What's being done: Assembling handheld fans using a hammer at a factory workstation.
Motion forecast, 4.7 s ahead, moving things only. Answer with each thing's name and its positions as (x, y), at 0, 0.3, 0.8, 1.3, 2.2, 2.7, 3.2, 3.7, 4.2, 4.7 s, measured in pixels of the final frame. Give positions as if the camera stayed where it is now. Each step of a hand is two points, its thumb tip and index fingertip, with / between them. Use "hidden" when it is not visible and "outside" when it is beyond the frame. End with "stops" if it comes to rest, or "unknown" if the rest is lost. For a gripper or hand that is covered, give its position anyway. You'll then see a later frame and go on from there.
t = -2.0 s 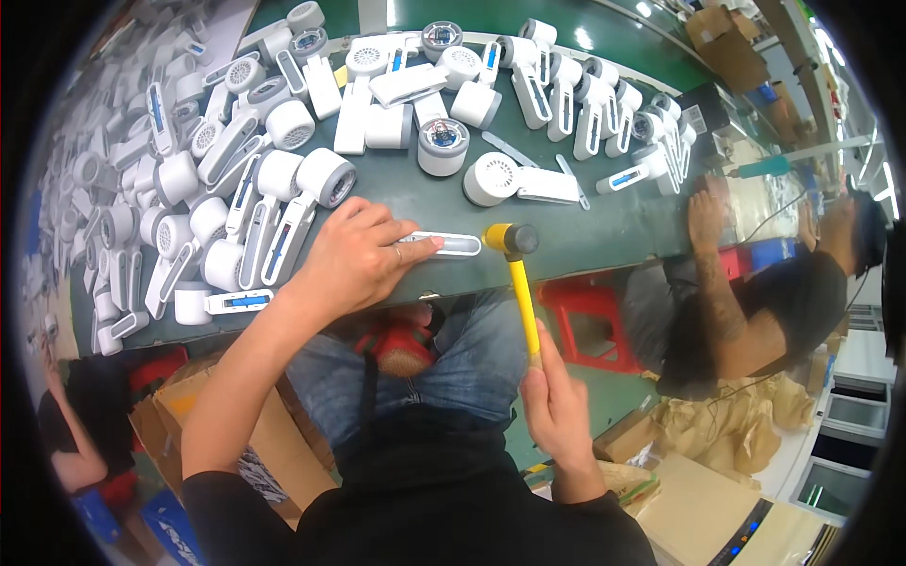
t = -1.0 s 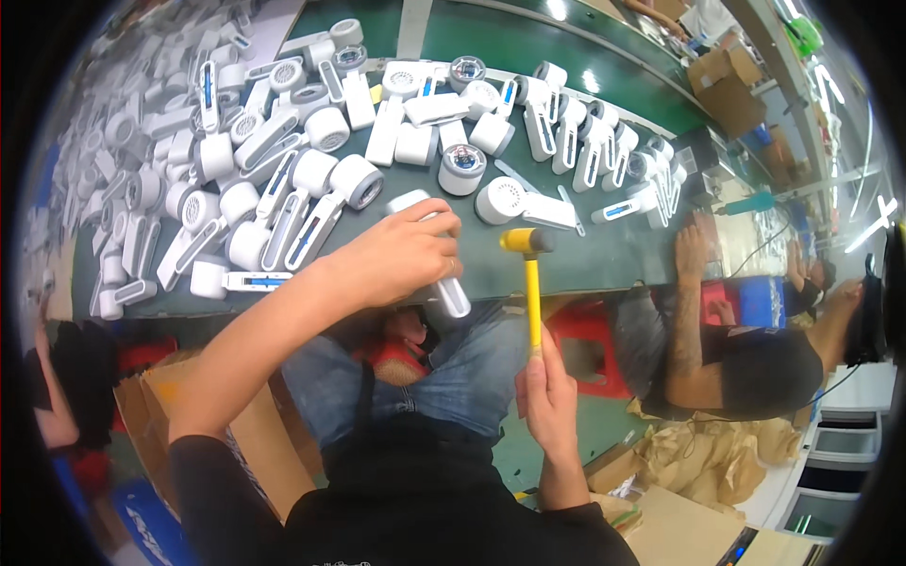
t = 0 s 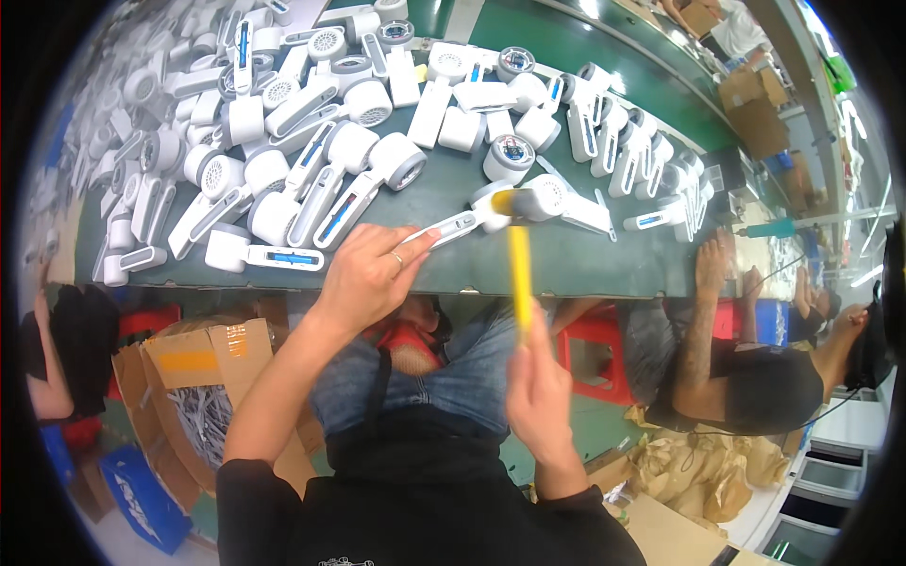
yellow mallet: (520, 258) (502, 265) (458, 273) (440, 291) (582, 195) (598, 195) (621, 201) (590, 171) (564, 194) (628, 198)
white handheld fan: (464, 222) (456, 225) (467, 221) (473, 224) (326, 196) (76, 259) hidden hidden hidden hidden
white handheld fan: (566, 204) (566, 204) (566, 204) (566, 204) (566, 204) (566, 204) (566, 204) (554, 204) (468, 250) (455, 244)
gray plastic cover strip: (606, 215) (606, 215) (606, 215) (606, 215) (606, 215) (606, 215) (606, 215) (606, 215) (606, 215) (576, 225)
left hand: (418, 256)/(433, 232) (421, 257)/(426, 211) (425, 258)/(396, 190) (424, 261)/(410, 207) (260, 241)/(281, 225) (79, 280)/(74, 282) (63, 278)/(56, 266) (270, 297)/(265, 260) (448, 260)/(452, 226) (518, 303)/(513, 248)
right hand: (509, 345)/(524, 296) (510, 364)/(521, 310) (494, 363)/(497, 310) (492, 356)/(482, 311) (549, 242)/(553, 220) (560, 250)/(566, 228) (588, 253)/(602, 242) (580, 242)/(589, 220) (560, 257)/(567, 252) (584, 249)/(585, 254)

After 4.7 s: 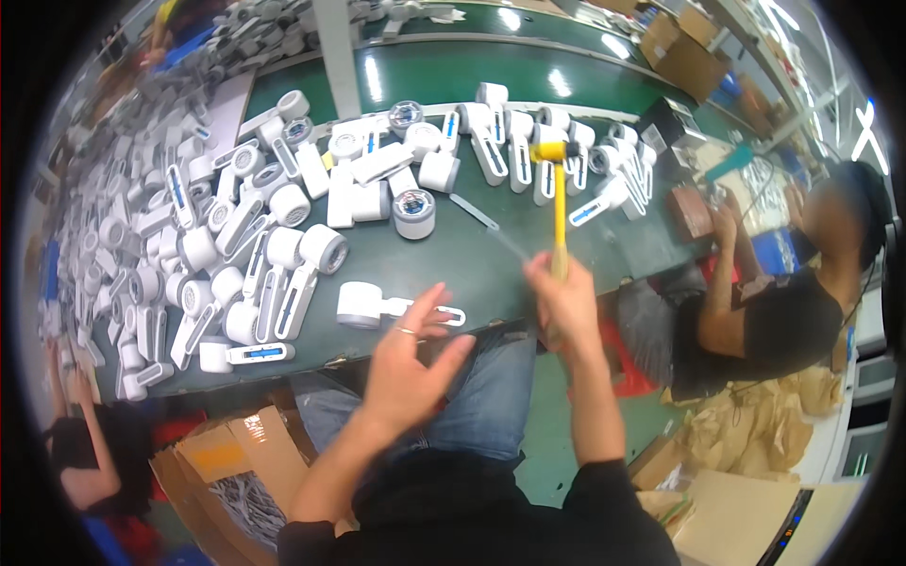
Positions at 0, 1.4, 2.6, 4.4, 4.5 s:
yellow mallet: (559, 201) (507, 244) (452, 250) (506, 314) (496, 314)
white handheld fan: (389, 306) (424, 303) (412, 308) (397, 291) (399, 291)
gray plastic cover strip: (512, 248) (452, 307) (434, 311) (417, 289) (419, 289)
left hand: (463, 343)/(444, 293) (429, 326)/(424, 286) (414, 316)/(409, 291) (405, 301)/(414, 290) (406, 301)/(415, 289)
right hand: (529, 268)/(535, 271) (481, 310)/(479, 300) (463, 312)/(458, 300) (509, 391)/(511, 343) (512, 392)/(516, 342)

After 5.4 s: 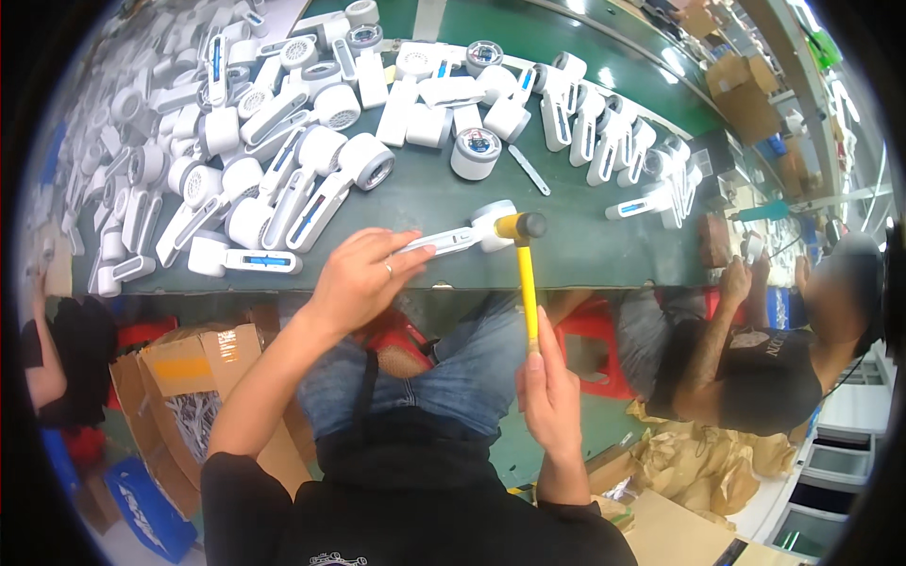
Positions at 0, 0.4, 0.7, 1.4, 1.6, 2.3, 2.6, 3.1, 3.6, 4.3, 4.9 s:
yellow mallet: (527, 276) (503, 268) (509, 265) (432, 270) (425, 279) (500, 158) (498, 159) (497, 156) (517, 165) (512, 166) (507, 159)
white handheld fan: (464, 235) (463, 234) (467, 231) (464, 238) (464, 242) (201, 291) (83, 276) (89, 233) stops
gray plastic cover strip: (439, 242) (438, 241) (440, 237) (431, 248) (429, 252) (175, 329) (79, 293) (75, 261) stops
left hand: (420, 278)/(432, 250) (417, 263)/(429, 248) (418, 260)/(430, 245) (424, 265)/(403, 197) (427, 267)/(408, 206) (195, 357)/(175, 342) (86, 297)/(78, 298) unknown
right hand: (531, 358)/(541, 312) (518, 361)/(536, 309) (512, 357)/(532, 306) (500, 367)/(509, 312) (499, 368)/(503, 315) (547, 223)/(551, 199) (546, 219)/(550, 196) (547, 207)/(553, 188) (562, 214)/(569, 194) (549, 217)/(554, 192) (515, 231)/(514, 203)

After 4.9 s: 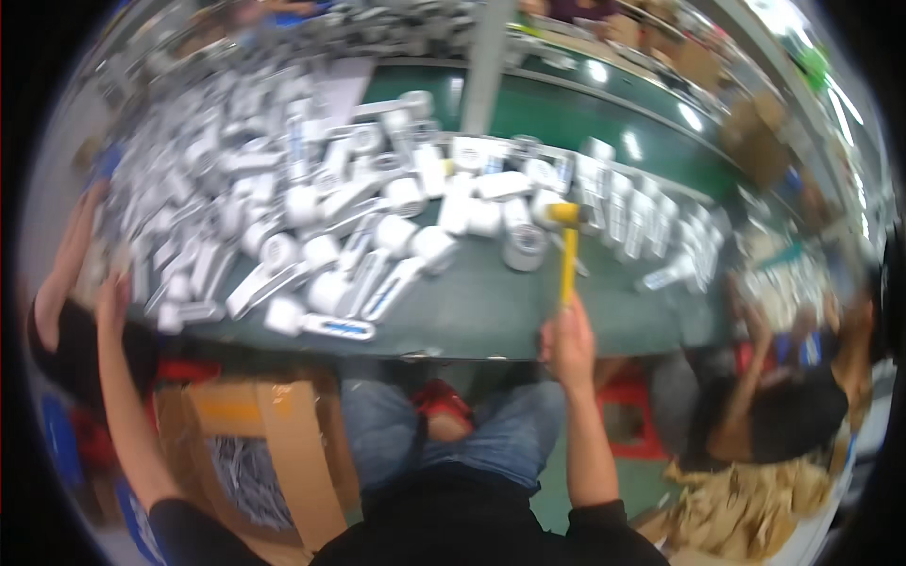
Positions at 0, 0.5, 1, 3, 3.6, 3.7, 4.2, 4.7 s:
yellow mallet: (569, 258) (598, 262) (594, 254) (628, 254) (511, 320) stops
blue plastic bin: (90, 177) (90, 177) (90, 177) (232, 209) (525, 216) (550, 239) (643, 294) (657, 293)
bunch of gray plastic strips: hidden hidden (70, 183) (215, 211) (511, 207) (540, 227) (653, 287) (663, 276)
left hand: (113, 264)/(121, 268) (118, 261)/(126, 261) (82, 260)/(99, 274) (129, 314)/(139, 281) (396, 247)/(408, 219) (433, 268)/(435, 231) (604, 304)/(583, 267) (598, 283)/(603, 283)
right hand: (563, 311)/(561, 286) (590, 315)/(584, 297) (591, 305)/(585, 282) (621, 311)/(615, 293) (594, 314)/(597, 292) (695, 306)/(675, 272) (737, 312)/(726, 294) (747, 287)/(739, 276)

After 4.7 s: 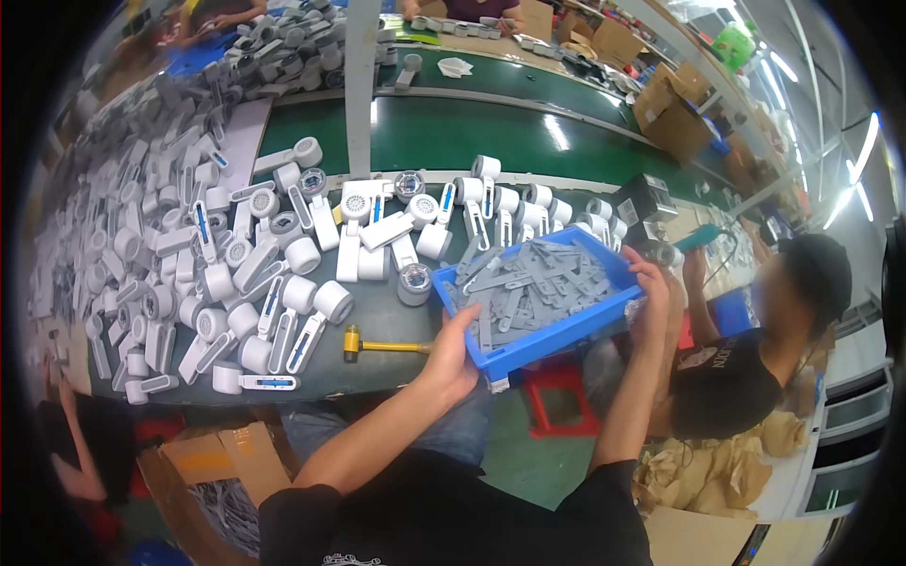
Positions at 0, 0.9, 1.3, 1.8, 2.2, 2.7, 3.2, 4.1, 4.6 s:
blue plastic bin: (541, 300) (579, 297) (581, 299) (591, 318) (605, 322) (582, 303) (563, 285) (573, 267) (576, 254)
bunch of gray plastic strips: (538, 287) (576, 292) (577, 294) (584, 316) (598, 320) (576, 297) (547, 272) (530, 260) (518, 256)
white fan with exposed motor: (411, 275) (410, 257) (385, 280) stops
cluster of white handheld fans: (493, 202) (493, 202) (493, 202) (500, 212) (518, 204) (498, 190) stops
left hand: (475, 304)/(486, 298) (459, 261)/(452, 242) (427, 253)/(433, 236) (469, 243)/(499, 219) (516, 239)/(523, 210) (467, 257)/(446, 243) (460, 268)/(495, 266) (461, 269)/(502, 261) (452, 263)/(488, 251)
right hand: (640, 277)/(630, 268) (675, 292)/(674, 268) (677, 301)/(660, 282) (683, 317)/(668, 302) (696, 329)/(682, 311) (674, 292)/(663, 283) (668, 258)/(653, 251) (671, 223)/(657, 223) (663, 195)/(649, 199)

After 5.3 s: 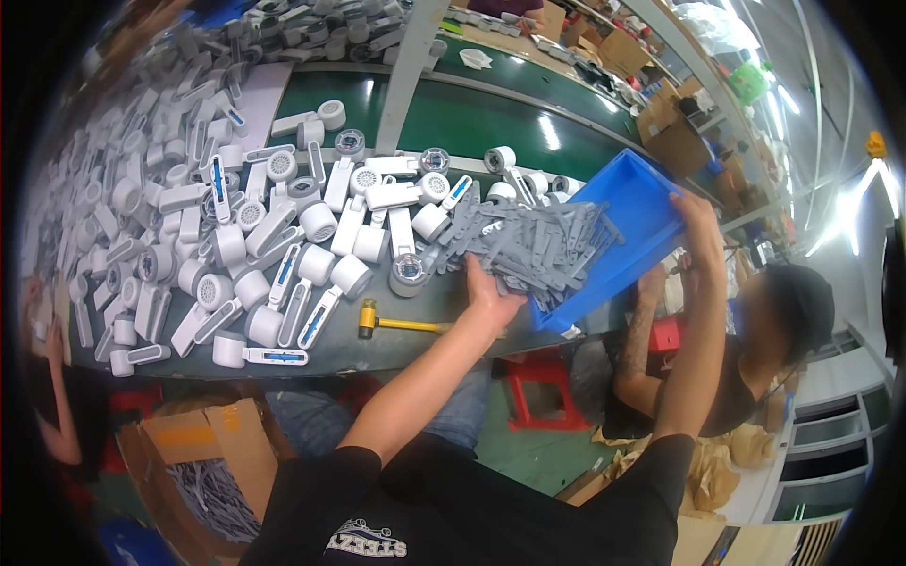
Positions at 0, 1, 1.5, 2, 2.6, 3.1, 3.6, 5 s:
yellow mallet: (411, 324) (411, 324) (411, 324) (411, 324) (406, 319) (402, 314) (563, 309) (599, 310)
blue plastic bin: (609, 243) (640, 216) (642, 191) (675, 186) (424, 268) (42, 357) (52, 367) hidden
bunch of gray plastic strips: (527, 243) (520, 239) (519, 237) (506, 240) (510, 246) stops
left hand: (470, 243)/(508, 236) (510, 248)/(528, 259) (519, 252)/(538, 254) (486, 254)/(493, 255) (326, 342)/(327, 296) unknown
right hand: (676, 195)/(664, 186) (671, 168)/(671, 154) (646, 168)/(651, 139) (741, 184)/(748, 160) (606, 269)/(596, 232) (444, 332)/(448, 308) (560, 333)/(576, 321) (564, 328)/(570, 321)

